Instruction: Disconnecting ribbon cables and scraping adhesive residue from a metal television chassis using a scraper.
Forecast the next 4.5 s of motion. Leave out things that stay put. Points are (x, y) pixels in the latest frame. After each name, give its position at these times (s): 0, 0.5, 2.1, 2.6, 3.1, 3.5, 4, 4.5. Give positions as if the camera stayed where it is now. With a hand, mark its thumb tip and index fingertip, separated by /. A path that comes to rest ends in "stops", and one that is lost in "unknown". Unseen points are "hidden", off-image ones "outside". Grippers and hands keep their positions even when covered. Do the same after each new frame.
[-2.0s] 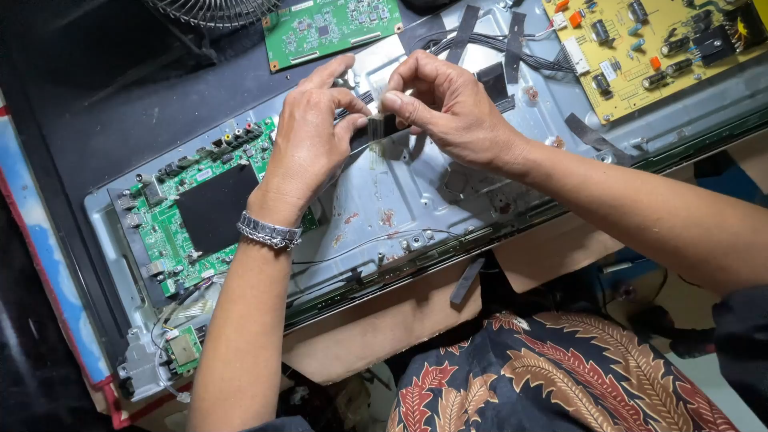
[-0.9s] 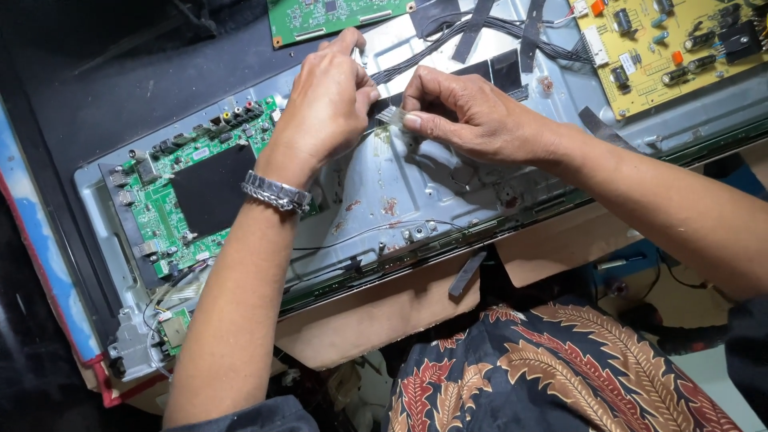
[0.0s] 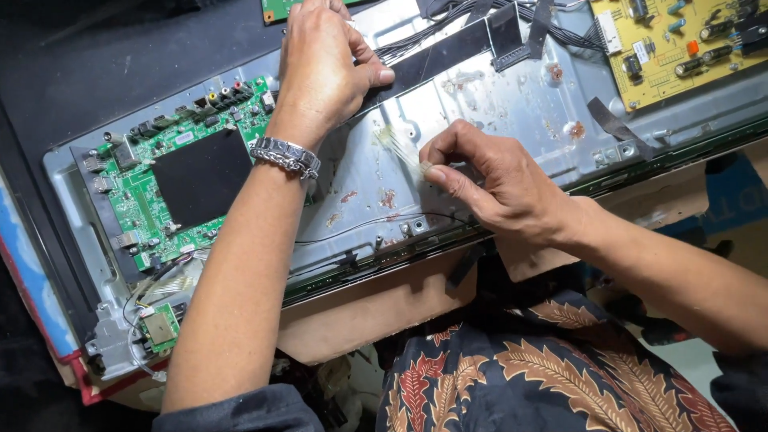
translucent striped tape strip: (406, 154) (736, 71) hidden hidden (692, 187) (690, 195) (691, 199) (661, 228)
flat black-and-white ribbon cable: (430, 61) (430, 61) (430, 61) (430, 61) (430, 61) (439, 69) (496, 69) outside
left hand: (399, 73)/(375, 71) (399, 67)/(389, 72) (263, 115)/(268, 140) (330, 154)/(304, 79) (352, 109)/(329, 66) (350, 144)/(328, 102) (377, 127)/(367, 93) (269, 96)/(301, 71)
right hand: (432, 174)/(431, 173) outside unknown

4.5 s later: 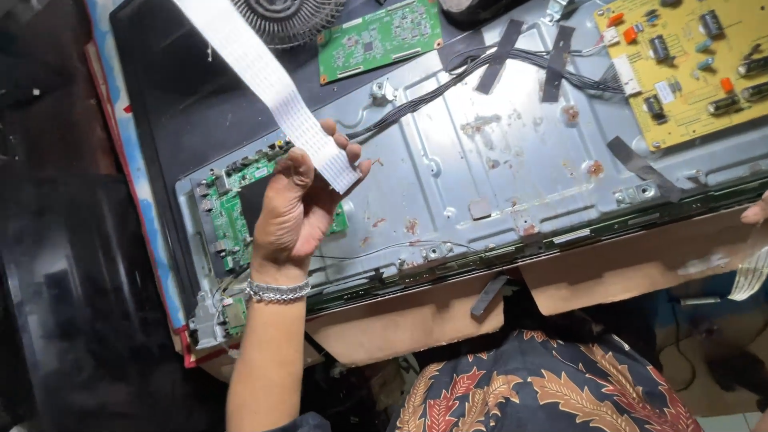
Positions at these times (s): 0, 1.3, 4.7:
translucent striped tape strip: (752, 270) (359, 376) hidden
flat black-and-white ribbon cable: (266, 78) (312, 156) (312, 156)
left hand: (304, 149)/(333, 126) (372, 394)/(376, 379) outside
right hand: (727, 193)/(732, 218) (360, 390)/(362, 362) (352, 340)/(334, 326)

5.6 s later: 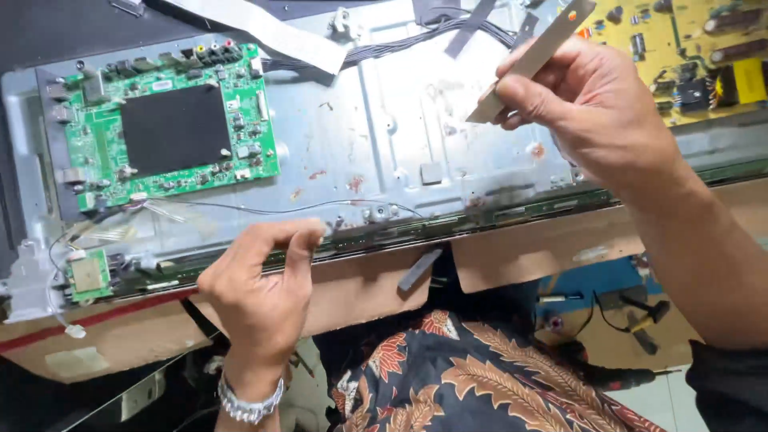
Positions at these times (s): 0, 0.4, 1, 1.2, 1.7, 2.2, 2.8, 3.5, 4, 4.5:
metal scraper blade: (532, 60) (527, 102) (506, 91) (505, 99) (501, 112) (464, 123) (472, 127) (473, 129) (697, 204) (650, 217)
left hand: (319, 225)/(316, 227) (426, 133)/(435, 124) (446, 154)/(439, 153) (447, 152)/(440, 153) (452, 155)/(442, 156) (454, 160)/(449, 157) (453, 164)/(450, 160) (454, 160)/(451, 156) (476, 196)/(472, 190) (548, 196)/(547, 189)
right hand: (498, 93)/(488, 81) (507, 127)/(508, 120) (492, 119)/(503, 113) (493, 121)/(502, 114) (493, 139)/(493, 129) (467, 146)/(481, 140) (471, 151)/(486, 140) (480, 151)/(489, 145) (666, 205)/(671, 197) (610, 216)/(619, 211)

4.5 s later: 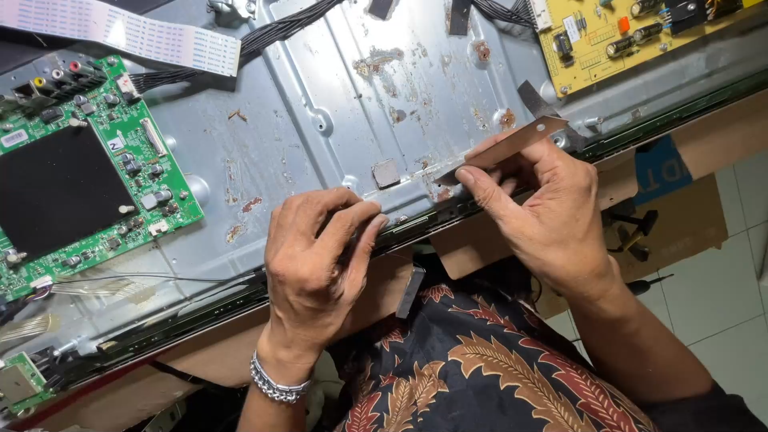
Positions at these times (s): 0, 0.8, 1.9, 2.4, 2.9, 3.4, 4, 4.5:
metal scraper blade: (500, 149) (410, 168) (538, 191) (522, 189) (445, 182) (437, 227) (435, 217) (435, 214)
left hand: (378, 214)/(371, 209) (367, 229)/(363, 222) (397, 233)/(380, 232) (343, 271)/(322, 265) (391, 239)/(375, 235) (389, 240)/(369, 239) stops
right hand: (462, 174)/(468, 159) (403, 202)/(407, 197) (506, 210)/(504, 202) (484, 221)/(488, 200) (429, 199)/(420, 195) (420, 223)/(411, 219) (421, 225)/(413, 212) (412, 220)/(410, 212)

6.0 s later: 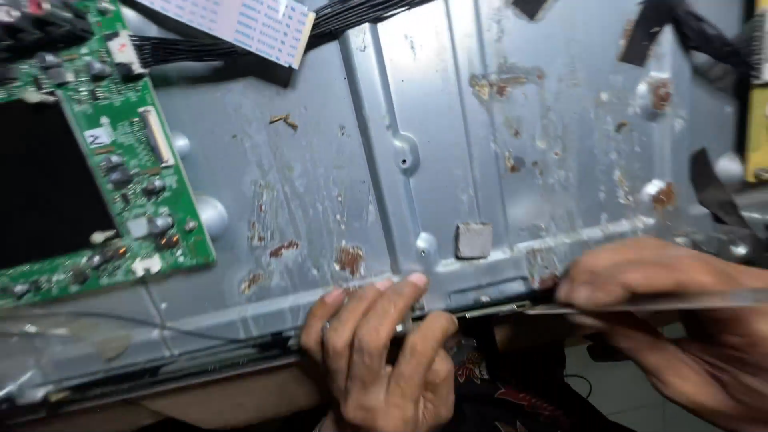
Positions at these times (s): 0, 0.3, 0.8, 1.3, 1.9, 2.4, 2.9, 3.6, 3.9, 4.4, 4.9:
metal scraper blade: (642, 304) (500, 295) (547, 285) (544, 289) (546, 276) (527, 314) (510, 316) (522, 323) (506, 304) (497, 300) (588, 304)
left hand: (423, 337)/(450, 319) (428, 375)/(445, 349) (423, 383)/(446, 357) (424, 379)/(446, 357) (421, 377)/(446, 354) (418, 377)/(441, 357) (415, 381)/(439, 361) (419, 385)/(440, 365) (424, 382)/(445, 361) (419, 377)/(445, 357) (421, 376)/(445, 355)
right hand: (604, 319)/(595, 305) (494, 311)/(491, 307) (521, 317)/(513, 312) (515, 312)/(513, 305) (519, 305)/(527, 300) (498, 319)/(503, 317) (498, 311)/(499, 313) (500, 316)/(503, 320) (494, 329)/(496, 313) (494, 313)/(501, 307) (523, 304)/(538, 300)

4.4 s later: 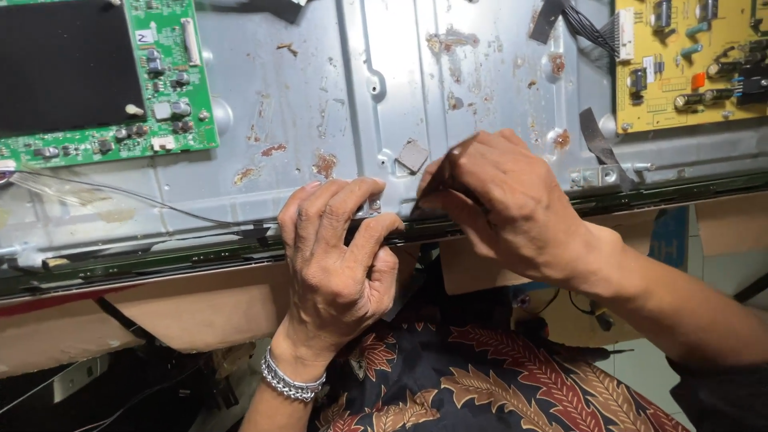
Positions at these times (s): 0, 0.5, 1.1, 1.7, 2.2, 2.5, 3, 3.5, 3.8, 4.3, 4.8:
metal scraper blade: (434, 182) (499, 192) (495, 218) (586, 284) (616, 266) (638, 252) (665, 271) (629, 208) (598, 204) (591, 214) (653, 223)
left hand: (373, 242)/(394, 224) (375, 241)/(394, 224) (376, 240)/(396, 221) (379, 215)/(400, 218) (381, 212)/(403, 214) (395, 226)/(412, 220) (404, 234)/(422, 226) (395, 220)/(410, 213) (377, 208)/(392, 194) (424, 203)/(421, 190) (442, 195)/(440, 176)
right hand: (431, 192)/(437, 190) (455, 196)/(465, 189) (457, 210)/(464, 209) (594, 275)/(607, 272) unknown

